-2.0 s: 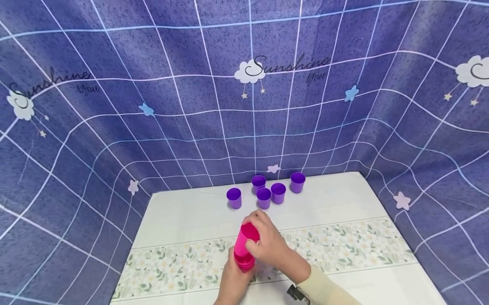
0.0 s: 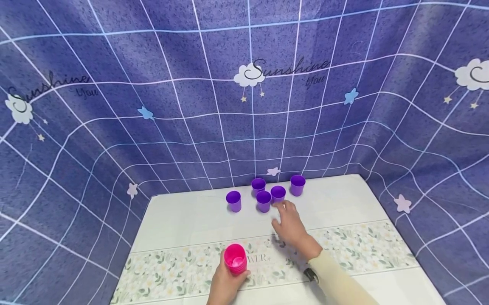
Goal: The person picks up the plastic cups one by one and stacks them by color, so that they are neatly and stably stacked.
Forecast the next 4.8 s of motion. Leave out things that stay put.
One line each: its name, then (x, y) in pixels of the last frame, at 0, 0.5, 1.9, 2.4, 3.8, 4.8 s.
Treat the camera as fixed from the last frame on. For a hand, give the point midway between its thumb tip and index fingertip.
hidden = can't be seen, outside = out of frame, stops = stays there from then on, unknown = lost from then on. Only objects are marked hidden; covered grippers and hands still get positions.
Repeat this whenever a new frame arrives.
purple plastic cup: (278, 194) (276, 196) (284, 219) (281, 234) (283, 254) (284, 256)
purple plastic cup: (264, 201) (264, 201) (264, 201) (264, 201) (264, 201) (273, 204)
left hand: (234, 260) (232, 262) (265, 292) (267, 287) (277, 250) (277, 254)
right hand: (269, 211) (268, 196) (275, 218) (273, 235) (268, 224) (269, 211)

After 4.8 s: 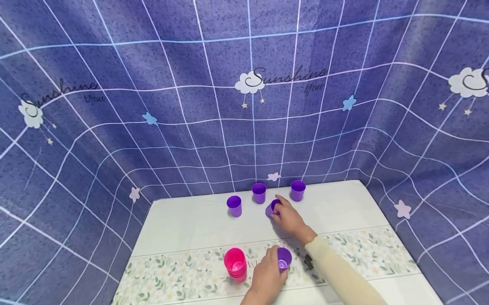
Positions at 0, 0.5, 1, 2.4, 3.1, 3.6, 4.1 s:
purple plastic cup: (273, 208) (278, 212) (283, 218) (285, 248) (281, 256) stops
right hand: (269, 215) (273, 209) (277, 209) (275, 241) (270, 261) (267, 255) (277, 238)

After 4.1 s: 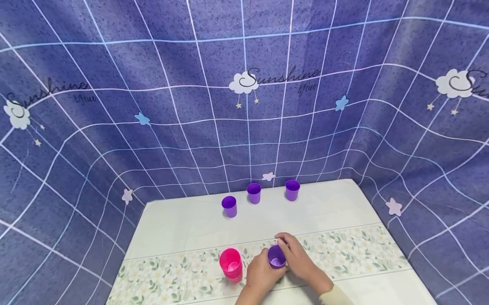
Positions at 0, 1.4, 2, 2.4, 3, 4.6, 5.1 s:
purple plastic cup: (292, 190) (292, 190) (292, 188) (290, 194) (286, 211) (274, 251) (273, 260)
right hand: (272, 238) (287, 191) (287, 193) (286, 196) (283, 201) (262, 252) (258, 258)

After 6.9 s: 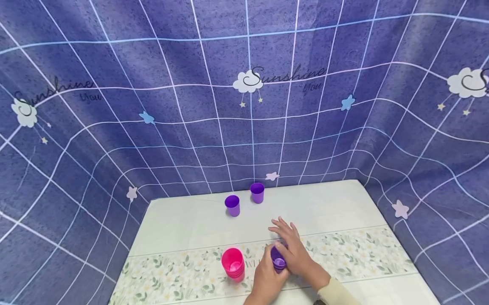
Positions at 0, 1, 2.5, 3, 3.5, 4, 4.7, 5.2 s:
purple plastic cup: (258, 192) (258, 192) (268, 204) (274, 208) (277, 224) (278, 237) (279, 248) (277, 256)
right hand: (268, 236) (259, 202) (260, 201) (264, 205) (267, 218) (267, 229) (267, 244) (265, 257)

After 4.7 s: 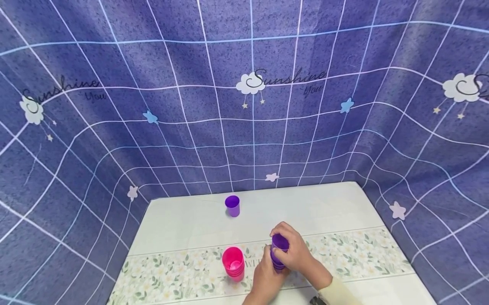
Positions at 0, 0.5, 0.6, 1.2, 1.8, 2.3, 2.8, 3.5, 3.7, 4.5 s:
right hand: (267, 243) (265, 256) (264, 257) (270, 232) (265, 220) (253, 219) (243, 214) (231, 215) (228, 214) (227, 210)

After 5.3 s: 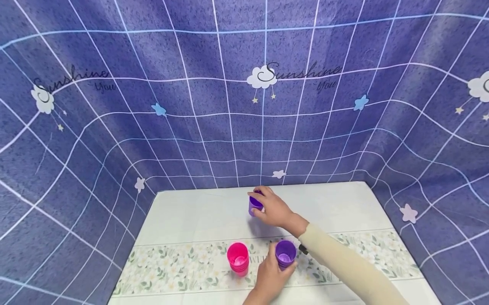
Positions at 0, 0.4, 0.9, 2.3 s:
purple plastic cup: (255, 204) (265, 209) (283, 227) (287, 252)
right hand: (245, 201) (255, 205) (272, 220) (283, 250)

